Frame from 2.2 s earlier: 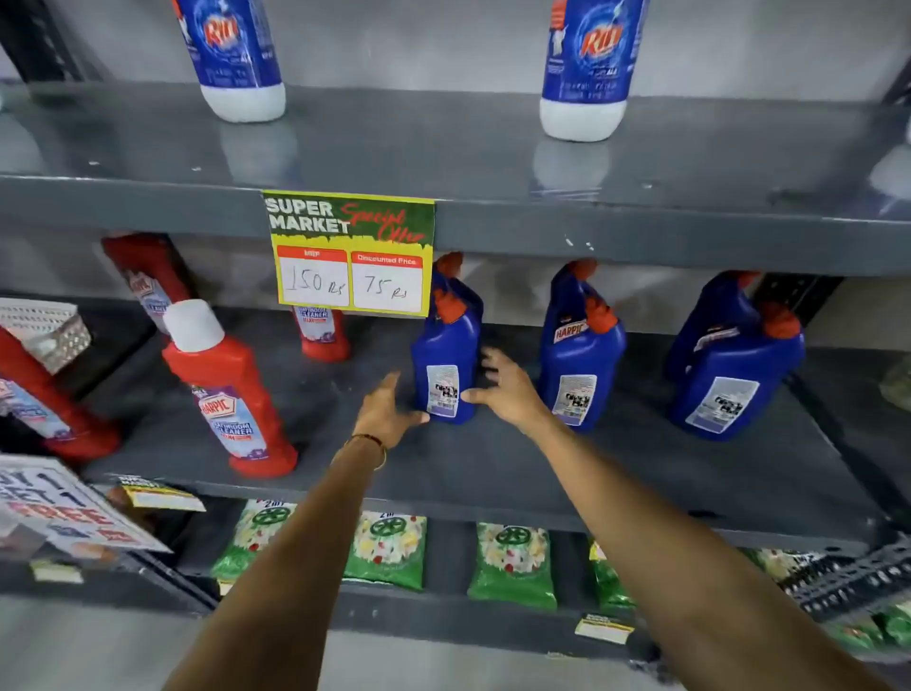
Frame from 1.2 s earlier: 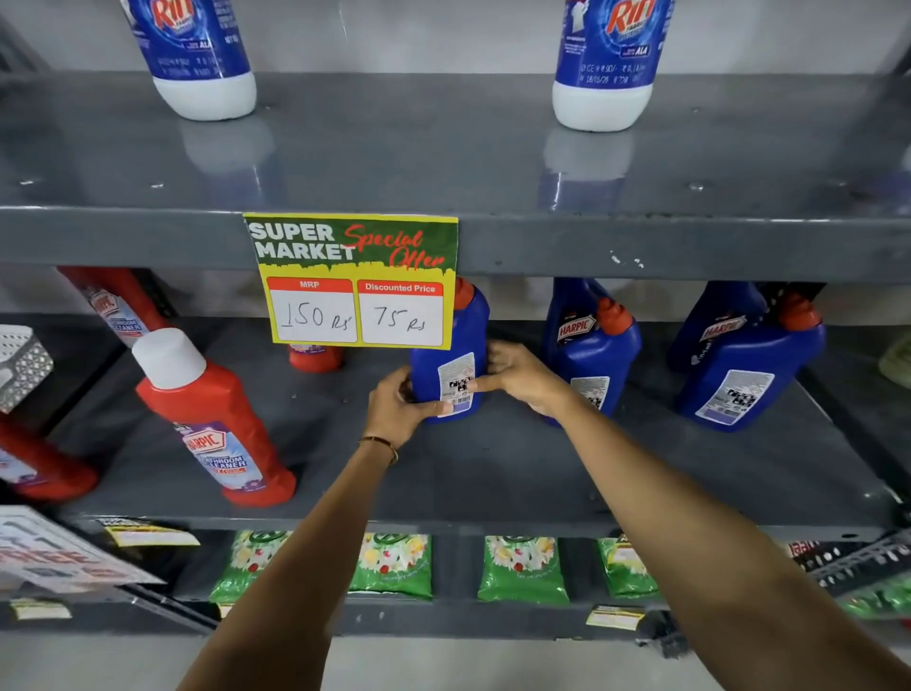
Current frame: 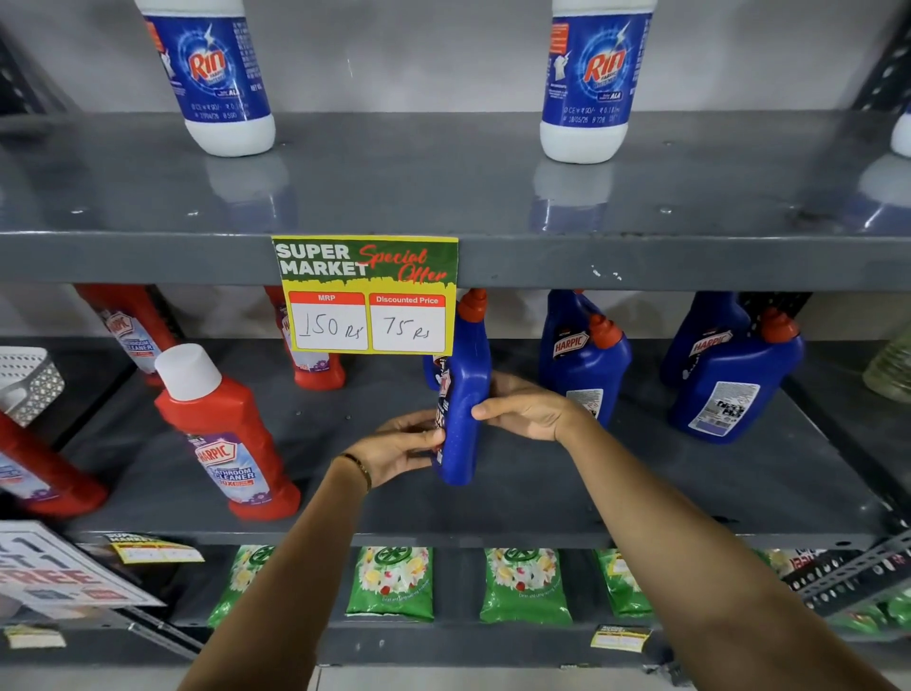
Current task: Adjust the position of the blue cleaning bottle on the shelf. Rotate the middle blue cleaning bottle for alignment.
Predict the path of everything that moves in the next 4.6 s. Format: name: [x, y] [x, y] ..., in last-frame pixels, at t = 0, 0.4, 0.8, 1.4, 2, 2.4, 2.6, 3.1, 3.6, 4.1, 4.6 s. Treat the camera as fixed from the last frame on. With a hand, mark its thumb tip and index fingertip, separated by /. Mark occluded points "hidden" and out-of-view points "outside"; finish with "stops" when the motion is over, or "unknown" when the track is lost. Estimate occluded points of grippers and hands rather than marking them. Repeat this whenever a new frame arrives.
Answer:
blue Harpic bottle with red cap: [463, 396] [448, 395] stops
blue Harpic bottle with red cap: [589, 376] [589, 376] [589, 376] [589, 376] [589, 376] [587, 385] [588, 383] [619, 363] [636, 386] [607, 375] [600, 383]
left hand: [445, 436]/[454, 418] [460, 429]/[421, 408] [464, 438]/[421, 415] [449, 455]/[408, 442] [527, 437]/[498, 427] [570, 441]/[548, 402] [577, 436]/[549, 401] [612, 412]/[579, 401] [597, 438]/[602, 413] [615, 425]/[576, 399] [613, 436]/[568, 404]
right hand: [467, 416]/[446, 384] [472, 396]/[467, 363] [472, 406]/[468, 370] [505, 423]/[518, 406] [596, 427]/[620, 411] [595, 426]/[592, 398] [600, 419]/[590, 394] [586, 392]/[598, 345] [637, 405]/[613, 375] [631, 372]/[613, 344] [629, 392]/[612, 360]

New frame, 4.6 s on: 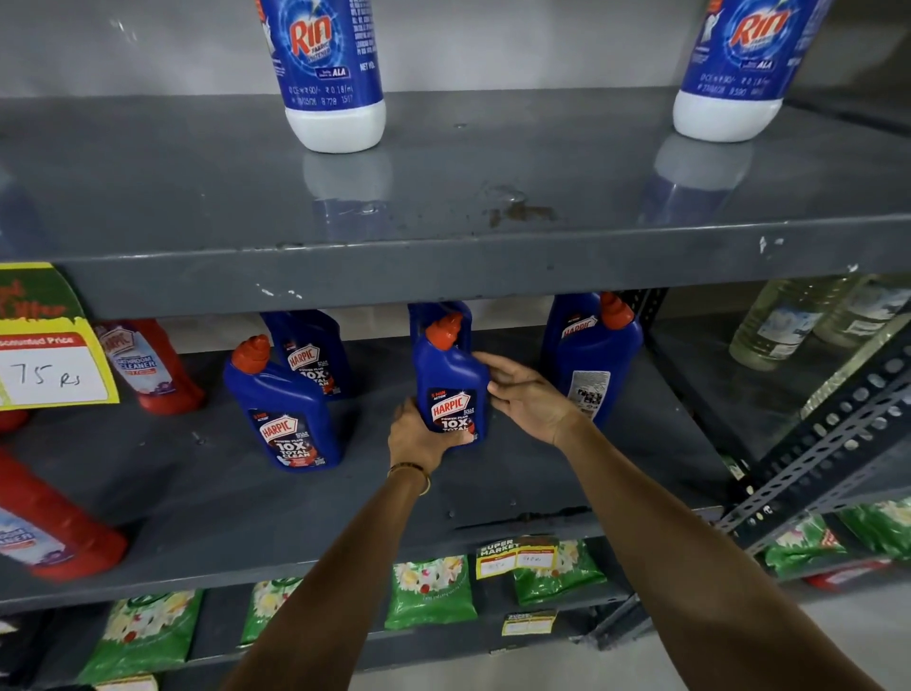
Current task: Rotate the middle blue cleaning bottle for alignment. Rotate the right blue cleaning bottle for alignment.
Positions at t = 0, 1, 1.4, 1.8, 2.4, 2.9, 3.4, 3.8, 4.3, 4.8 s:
blue Harpic bottle with red cap: [598, 365] [598, 365] [593, 368] [587, 359] [622, 359] [623, 371] [612, 362] [606, 361] [600, 361] [612, 379]
left hand: [475, 437]/[435, 406] [544, 446]/[520, 430] [580, 421]/[559, 382] [596, 410]/[556, 372] [602, 413]/[587, 396] [606, 417]/[607, 397] [611, 407]/[576, 386] [604, 406]/[569, 385] [588, 407]/[567, 400] [598, 426]/[576, 418]
right hand: [485, 390]/[471, 357] [600, 408]/[626, 394] [600, 405]/[600, 378] [606, 383]/[600, 353] [603, 387]/[604, 351] [636, 391]/[608, 354] [640, 376]/[627, 342] [627, 394]/[611, 366] [610, 404]/[605, 389] [622, 420]/[616, 404]

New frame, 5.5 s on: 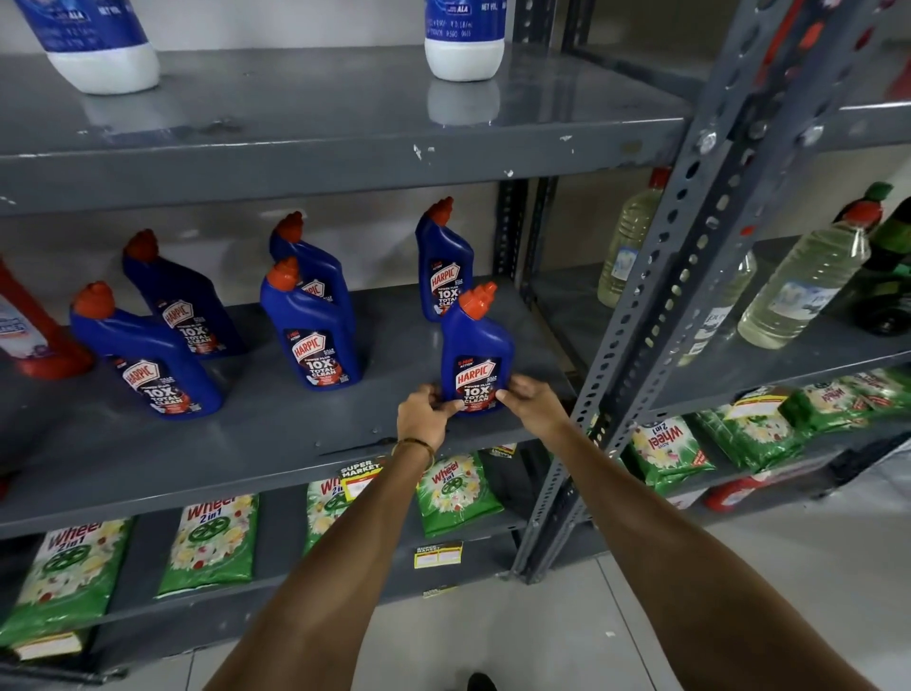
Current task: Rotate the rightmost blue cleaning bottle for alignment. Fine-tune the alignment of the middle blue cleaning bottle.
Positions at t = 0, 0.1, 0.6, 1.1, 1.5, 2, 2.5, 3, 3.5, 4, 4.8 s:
blue Harpic bottle with red cap: [309, 331] [309, 331] [309, 331] [309, 331] [309, 331] [309, 331] [312, 330] [308, 363] [302, 390] stops
left hand: [462, 402]/[444, 394] [462, 404]/[444, 397] [462, 409]/[442, 404] [407, 410]/[389, 401] [325, 418]/[315, 411] [284, 388]/[274, 381] [307, 377]/[301, 362] [299, 403]/[294, 395] [291, 430]/[288, 416] [253, 431]/[243, 419] [115, 437]/[119, 425]
right hand: [495, 394]/[494, 382] [495, 397]/[494, 386] [494, 401]/[492, 387] [489, 411]/[511, 388] [458, 431]/[476, 425] [351, 391]/[373, 375] [340, 371]/[348, 352] [339, 403]/[345, 382] [336, 429]/[339, 409] [345, 434]/[374, 416] [209, 452]/[242, 440]

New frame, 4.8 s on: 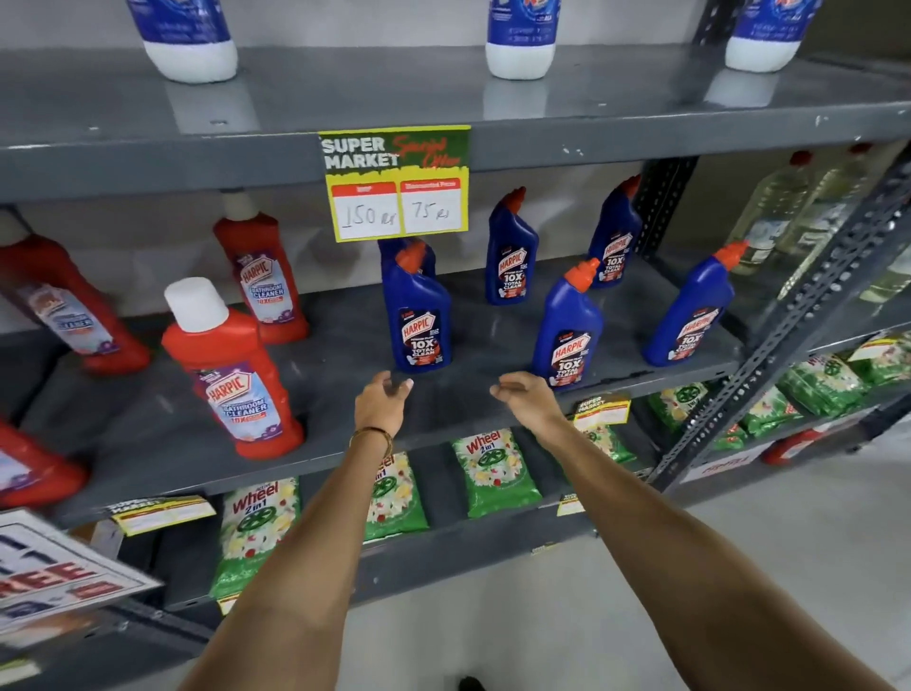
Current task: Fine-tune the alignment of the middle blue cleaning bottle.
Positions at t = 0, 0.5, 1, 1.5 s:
blue Harpic bottle with red cap: [417, 313] [419, 317] [423, 329] [430, 352]
left hand: [408, 379]/[389, 373] [408, 334]/[383, 330] [409, 340]/[398, 346] [414, 366]/[400, 370]
right hand: [489, 389]/[498, 382] [432, 326]/[439, 308] [445, 333]/[449, 326] [456, 356]/[456, 348]

